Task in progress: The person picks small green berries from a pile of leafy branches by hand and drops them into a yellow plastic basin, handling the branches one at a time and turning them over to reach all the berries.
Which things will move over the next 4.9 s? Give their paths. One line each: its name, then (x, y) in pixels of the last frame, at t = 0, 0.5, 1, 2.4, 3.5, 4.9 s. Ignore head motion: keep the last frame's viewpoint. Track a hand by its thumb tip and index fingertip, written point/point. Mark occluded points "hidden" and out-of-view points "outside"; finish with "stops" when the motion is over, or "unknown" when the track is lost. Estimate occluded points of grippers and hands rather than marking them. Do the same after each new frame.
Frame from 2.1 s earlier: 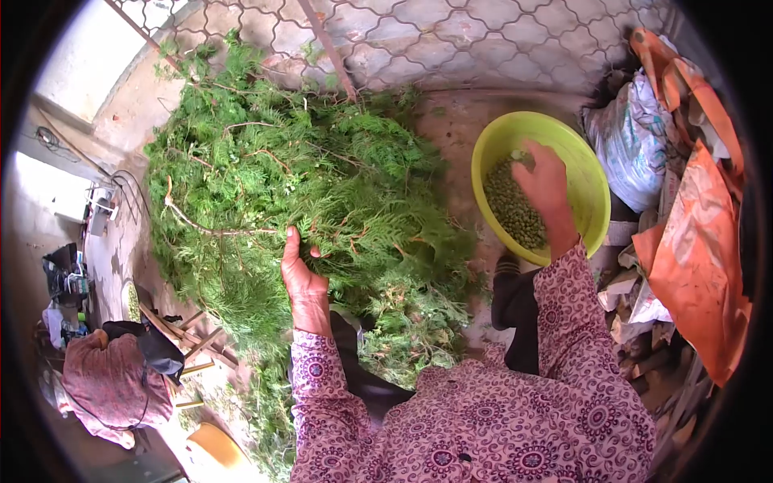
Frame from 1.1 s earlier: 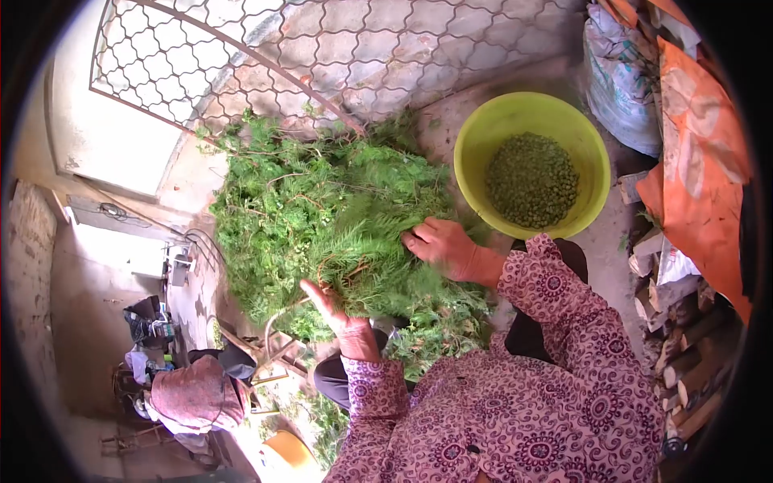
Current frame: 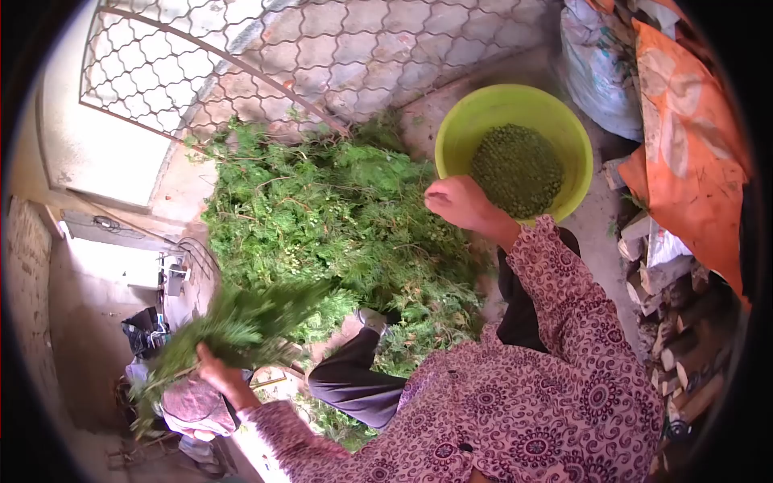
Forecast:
large leafy branch with long stem: (239, 328) (321, 443) hidden hidden hidden hidden
leafy branch with curved stem: hidden hidden (431, 254) (379, 241) (365, 218) (363, 241)
left hand: (198, 346)/(201, 341) (296, 448)/(301, 456) (298, 321)/(295, 319) (343, 266)/(337, 249) (348, 235)/(338, 214) (357, 236)/(359, 236)
right hand: (429, 202)/(431, 198) (438, 221)/(441, 216) (449, 262)/(455, 257) (388, 237)/(394, 233) (353, 185)/(348, 185) (354, 230)/(348, 218)

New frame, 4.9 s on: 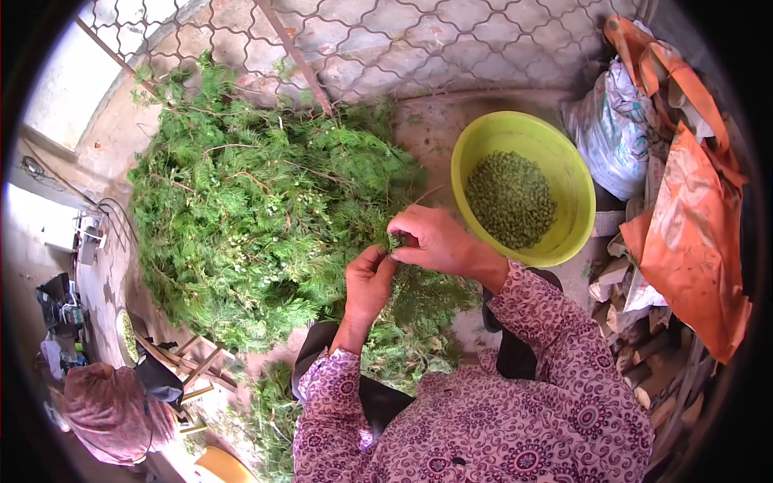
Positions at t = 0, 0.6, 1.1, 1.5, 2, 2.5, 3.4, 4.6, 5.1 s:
leafy branch with curved stem: (408, 266) (401, 258) (359, 250) (372, 246) (388, 247) (404, 265) (363, 244) (356, 243) (350, 243)
left hand: (393, 255)/(397, 256) (383, 255)/(385, 258) (316, 237)/(318, 241) (327, 231)/(327, 236) (350, 244)/(343, 234) (405, 271)/(403, 280) (352, 236)/(357, 240) (363, 245)/(357, 252) (345, 242)/(344, 243)
right hand: (402, 251)/(397, 232) (413, 202)/(413, 195) (495, 152)/(496, 139) (396, 230)/(400, 225) (395, 215)/(410, 226) (387, 240)/(403, 245) (393, 246)/(394, 238) (404, 208)/(397, 197) (388, 243)/(392, 231)

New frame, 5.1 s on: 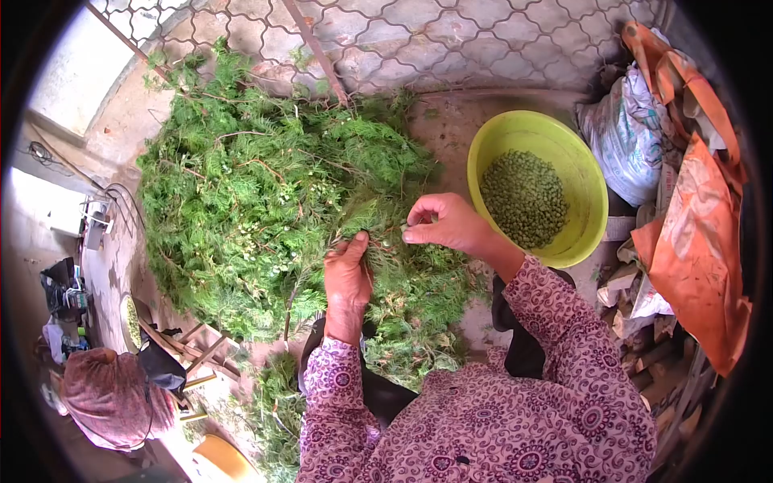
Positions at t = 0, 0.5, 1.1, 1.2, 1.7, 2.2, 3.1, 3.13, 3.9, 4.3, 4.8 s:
leafy branch with curved stem: (368, 234) (371, 232) (367, 231) (367, 229) (376, 230) (381, 232) (368, 234) (368, 234) (360, 232) (349, 231) (366, 230)
left hand: (363, 234)/(362, 235) (363, 232)/(363, 232) (350, 233)/(344, 234) (351, 232)/(343, 234) (361, 236)/(350, 241) (384, 240)/(378, 240) (364, 240)/(349, 242) (364, 240)/(349, 242) (346, 233)/(340, 237) (338, 235)/(332, 238) (351, 232)/(343, 238)
right hand: (408, 236)/(411, 224) (405, 241)/(410, 230) (446, 202)/(442, 200) (440, 199)/(436, 201) (415, 219)/(414, 229) (418, 240)/(415, 236) (397, 253)/(390, 251) (396, 254)/(390, 253) (399, 247)/(394, 239) (403, 263)/(403, 263) (395, 246)/(391, 246)

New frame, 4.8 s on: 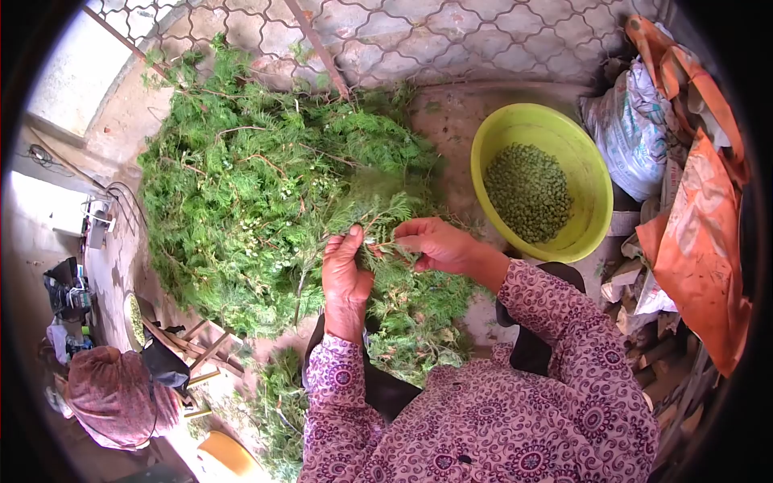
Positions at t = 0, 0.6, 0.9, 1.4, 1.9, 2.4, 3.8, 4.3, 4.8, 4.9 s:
leafy branch with curved stem: (368, 226) (371, 230) (369, 229) (364, 229) (376, 230) (377, 224) (399, 239) (410, 189) (348, 222) (338, 229)
left hand: (353, 229)/(345, 234) (359, 233)/(348, 240) (356, 233)/(346, 239) (353, 239)/(344, 235) (377, 244)/(362, 246) (371, 245)/(365, 233) (396, 272)/(399, 261) (377, 234)/(363, 220) (355, 240)/(370, 222) (341, 243)/(365, 221)
right hand: (398, 242)/(394, 242) (393, 248)/(383, 253) (391, 250)/(387, 251) (407, 242)/(403, 242) (393, 257)/(390, 254) (432, 215)/(428, 212) (413, 263)/(402, 243) (426, 187)/(422, 182) (378, 258)/(372, 230) (376, 272)/(364, 237)

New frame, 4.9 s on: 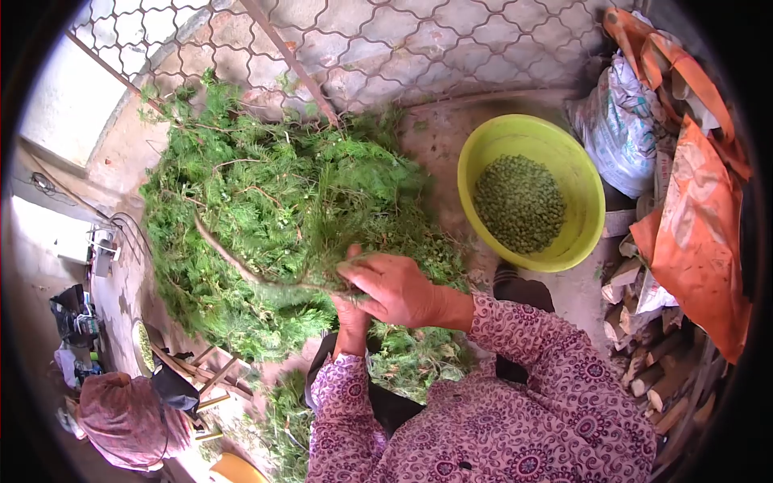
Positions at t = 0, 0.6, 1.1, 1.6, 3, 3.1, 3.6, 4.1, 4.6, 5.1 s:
leafy branch with curved stem: (324, 260) (306, 254) (318, 265) (367, 268) (395, 270) (396, 270) (402, 276) (394, 283) (403, 283) (392, 278)
left hand: (330, 272)/(352, 249) (293, 248)/(315, 245) (292, 251)/(306, 244) (350, 253)/(372, 250) (382, 267)/(384, 267) (384, 268)/(385, 269) (389, 277)/(389, 276) (376, 277)/(376, 275) (389, 280)/(390, 275) (376, 275)/(375, 272)
right hand: (359, 298)/(345, 267) (399, 232)/(395, 221) (382, 286)/(373, 263) (397, 260)/(396, 260) (410, 248)/(401, 243) (408, 252)/(396, 246) (420, 234)/(415, 228) (399, 266)/(396, 263) (403, 269)/(404, 267) (435, 218)/(428, 218)

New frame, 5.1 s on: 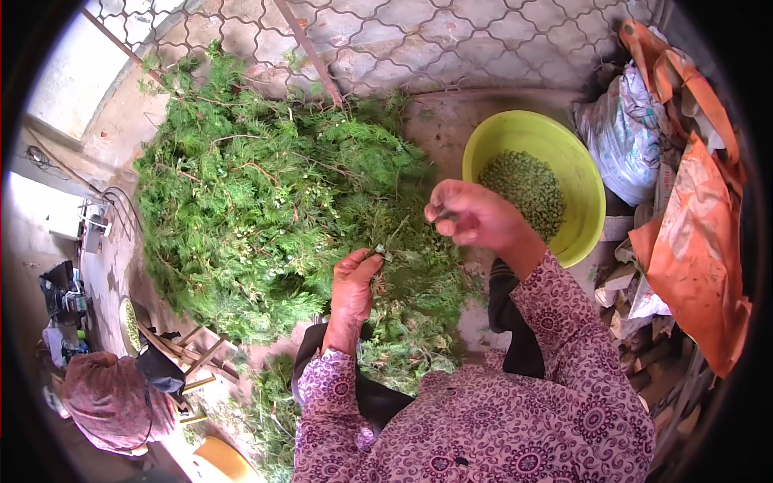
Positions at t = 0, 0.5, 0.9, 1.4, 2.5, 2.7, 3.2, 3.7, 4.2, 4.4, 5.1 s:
leafy branch with curved stem: (396, 263) (406, 265) (401, 267) (396, 263) (398, 257) (400, 254) (418, 256) (397, 253) (415, 284) (430, 304) (411, 361)
left hand: (380, 259)/(379, 257) (395, 258)/(400, 259) (394, 264)/(396, 263) (386, 254)/(390, 254) (381, 254)/(375, 249) (383, 249)/(383, 244) (409, 253)/(413, 252) (376, 245)/(378, 251) (391, 272)/(397, 277) (409, 300)/(416, 302) (314, 401)/(320, 398)
right hand: (449, 204)/(441, 202) (408, 269)/(413, 252) (419, 251)/(416, 248) (413, 251)/(409, 251) (505, 172)/(507, 152) (483, 196)/(480, 170) (431, 243)/(425, 232) (438, 228)/(430, 224) (428, 276)/(421, 271) (441, 301)/(435, 295) (543, 194)/(539, 185)

